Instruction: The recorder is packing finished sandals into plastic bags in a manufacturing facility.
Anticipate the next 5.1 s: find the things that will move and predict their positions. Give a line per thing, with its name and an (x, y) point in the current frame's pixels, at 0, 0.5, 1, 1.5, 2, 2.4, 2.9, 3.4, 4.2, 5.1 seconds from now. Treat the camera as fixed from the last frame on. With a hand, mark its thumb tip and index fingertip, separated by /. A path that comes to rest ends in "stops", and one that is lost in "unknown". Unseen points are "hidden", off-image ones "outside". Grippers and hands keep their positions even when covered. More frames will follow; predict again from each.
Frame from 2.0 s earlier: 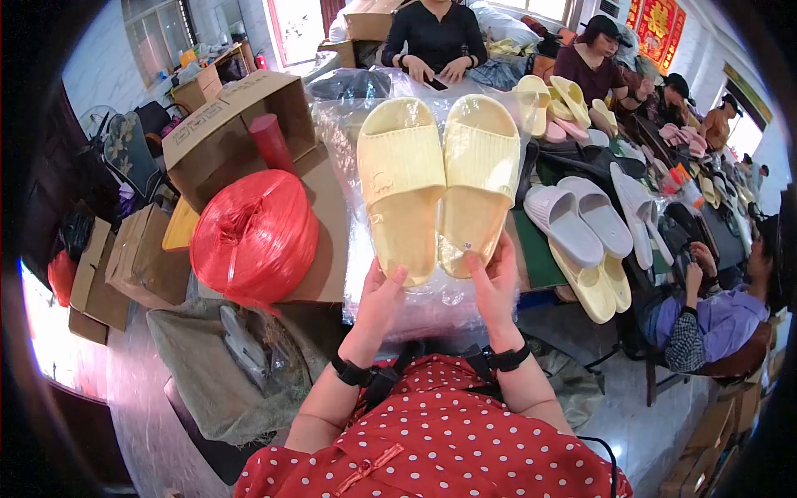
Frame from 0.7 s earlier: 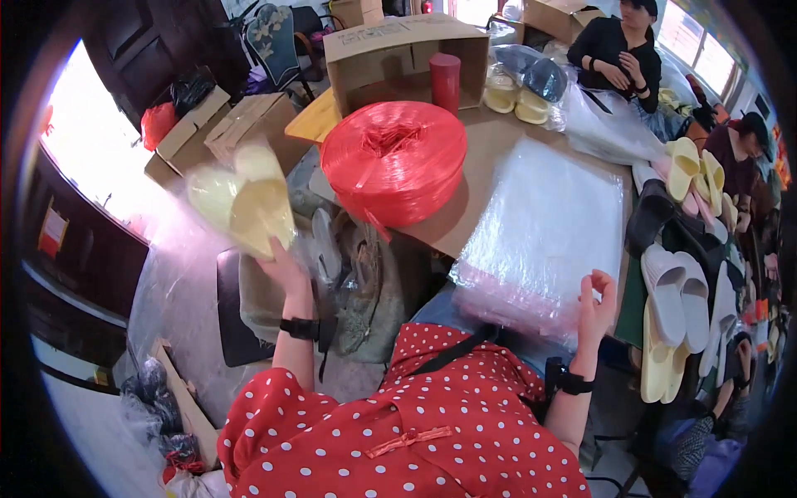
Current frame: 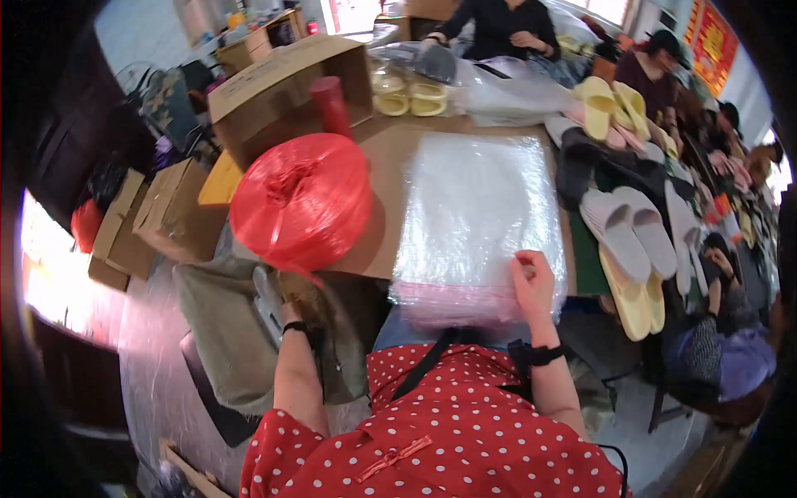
pair of light grey sandals: (628, 232) (628, 232) (625, 228) (587, 199) (482, 228) (547, 222) (595, 263) (586, 274) (504, 304) (501, 262)
left hand: (298, 282)/(311, 288) (258, 284)/(242, 277) (462, 287)/(461, 249) (463, 290)/(462, 252) (461, 290)/(458, 256) (459, 299)/(462, 257) (472, 301)/(480, 265) (458, 241)/(460, 242) (454, 261)/(451, 250) (493, 268)/(509, 252)
right hand: (515, 264)/(518, 256) (552, 259)/(555, 252) (616, 218)/(628, 221) (598, 210)/(603, 218) (482, 228)/(494, 228) (556, 222)/(559, 236) (601, 273)/(591, 276) (588, 289)/(587, 272) (529, 321)/(529, 304) (506, 273)/(514, 273)

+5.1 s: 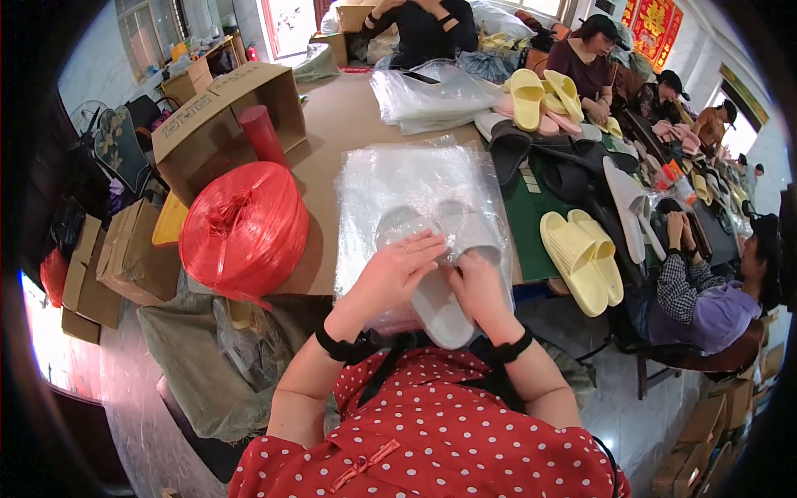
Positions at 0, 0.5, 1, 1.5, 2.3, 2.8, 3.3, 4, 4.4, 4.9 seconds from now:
pair of light grey sandals: (442, 261) (414, 193) (413, 192) (418, 209) (404, 216) (405, 210) (413, 211) stops
left hand: (430, 268)/(443, 250) (417, 272)/(436, 258) (399, 281)/(422, 273) (364, 273)/(355, 242) (359, 277)/(358, 245) (354, 280)/(353, 247) (352, 277)/(355, 246) (348, 269)/(343, 244) (336, 286)/(336, 264) (326, 297)/(321, 265)
right hand: (448, 271)/(457, 270) (414, 205)/(421, 208) (408, 199)/(416, 204) (407, 253)/(419, 227) (413, 277)/(414, 250) (432, 265)/(441, 242) (438, 265)/(456, 261) (402, 319)/(399, 299) (495, 275)/(488, 250) (494, 282)/(491, 267)

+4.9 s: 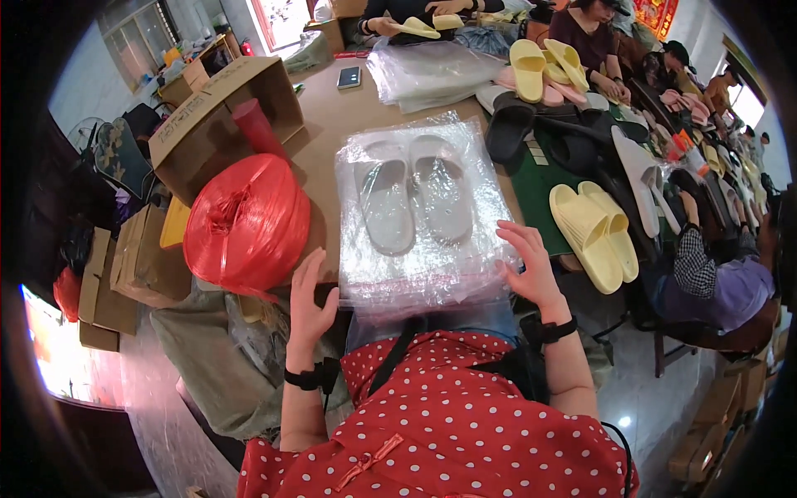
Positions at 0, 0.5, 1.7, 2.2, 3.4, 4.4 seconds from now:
pair of light grey sandals: (413, 193) (413, 193) (413, 193) (413, 193) (413, 190) (408, 169)
clear plastic bag: (421, 212) (422, 210) (421, 199) (422, 199) (417, 198) (412, 177)
left hand: (331, 286)/(324, 254) (354, 277)/(363, 273) (401, 251)/(398, 224) (398, 249)/(391, 222) (392, 245)/(369, 223) (397, 260)/(391, 237)
right hand: (504, 261)/(499, 246) (504, 244)/(502, 243) (410, 267)/(412, 231) (431, 254)/(444, 217) (459, 229)/(472, 205) (457, 236)/(470, 217)

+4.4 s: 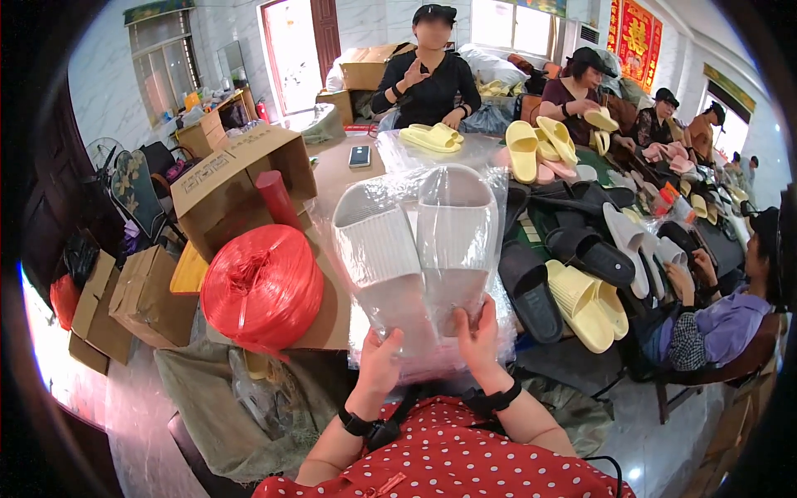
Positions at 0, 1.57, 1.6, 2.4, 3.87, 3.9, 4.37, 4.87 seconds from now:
pair of light grey sandals: (417, 255) (261, 368) (258, 369) (225, 399) (249, 395) (253, 390) (252, 392) (263, 399)
clear plastic bag: (417, 259) (260, 368) (257, 369) (225, 399) (249, 395) (252, 390) (252, 392) (263, 399)
left hand: (402, 332)/(397, 311) (285, 383)/(275, 377) (284, 378)/(276, 372) (217, 414)/(198, 409) (275, 411)/(253, 404) (270, 406)/(247, 398) (288, 369)/(282, 365) (304, 415)/(298, 400)

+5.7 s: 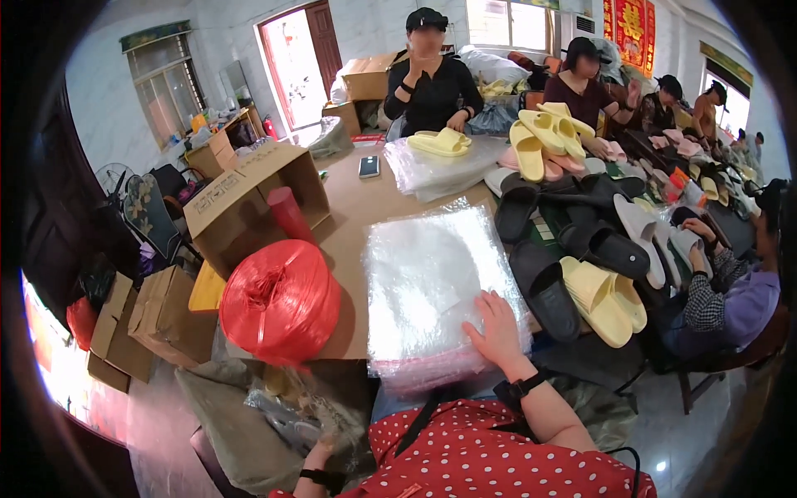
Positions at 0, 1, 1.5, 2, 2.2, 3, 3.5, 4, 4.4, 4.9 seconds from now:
bagged pair of yellow sandals: hidden (283, 398) (305, 409) (284, 394) (280, 378) (272, 380) (264, 382) (264, 382) hidden hidden
left hand: (317, 436)/(314, 420) (348, 397)/(346, 388) (333, 397)/(327, 391) (329, 400)/(325, 394) (316, 387)/(318, 387) (340, 392)/(328, 378) (346, 367)/(337, 365) (342, 424)/(345, 425) (389, 364)/(379, 337) (430, 341)/(423, 313)
right hand: (465, 326)/(479, 300) (467, 328)/(478, 301) (474, 320)/(480, 295) (473, 320)/(479, 295) (476, 320)/(484, 294) (472, 327)/(479, 299) (473, 318)/(480, 293) (473, 320)/(480, 294) (465, 322)/(477, 297) (587, 271)/(601, 254)

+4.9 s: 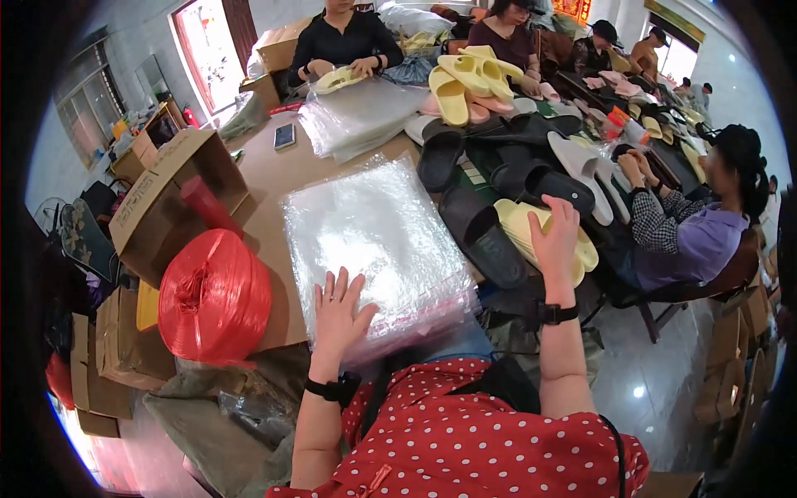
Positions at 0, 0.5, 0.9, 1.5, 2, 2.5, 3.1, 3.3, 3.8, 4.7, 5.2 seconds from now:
pair of black sandals: (540, 181) (540, 181) (540, 181) (504, 169) (490, 172) (383, 256) (375, 258) (389, 248) (492, 234) (399, 326) (401, 293)
pair of yellow sandals: (543, 239) (546, 235) (537, 216) (494, 235) stops
right hand: (530, 214)/(544, 196) (518, 256)/(531, 251) (508, 217)/(520, 208) (479, 168)/(487, 164) (492, 165)/(496, 157) (383, 243)/(395, 221) (373, 254)/(383, 244) (390, 239)/(400, 237) (507, 236)/(512, 238) (423, 322)/(434, 315) (408, 290)/(418, 285)

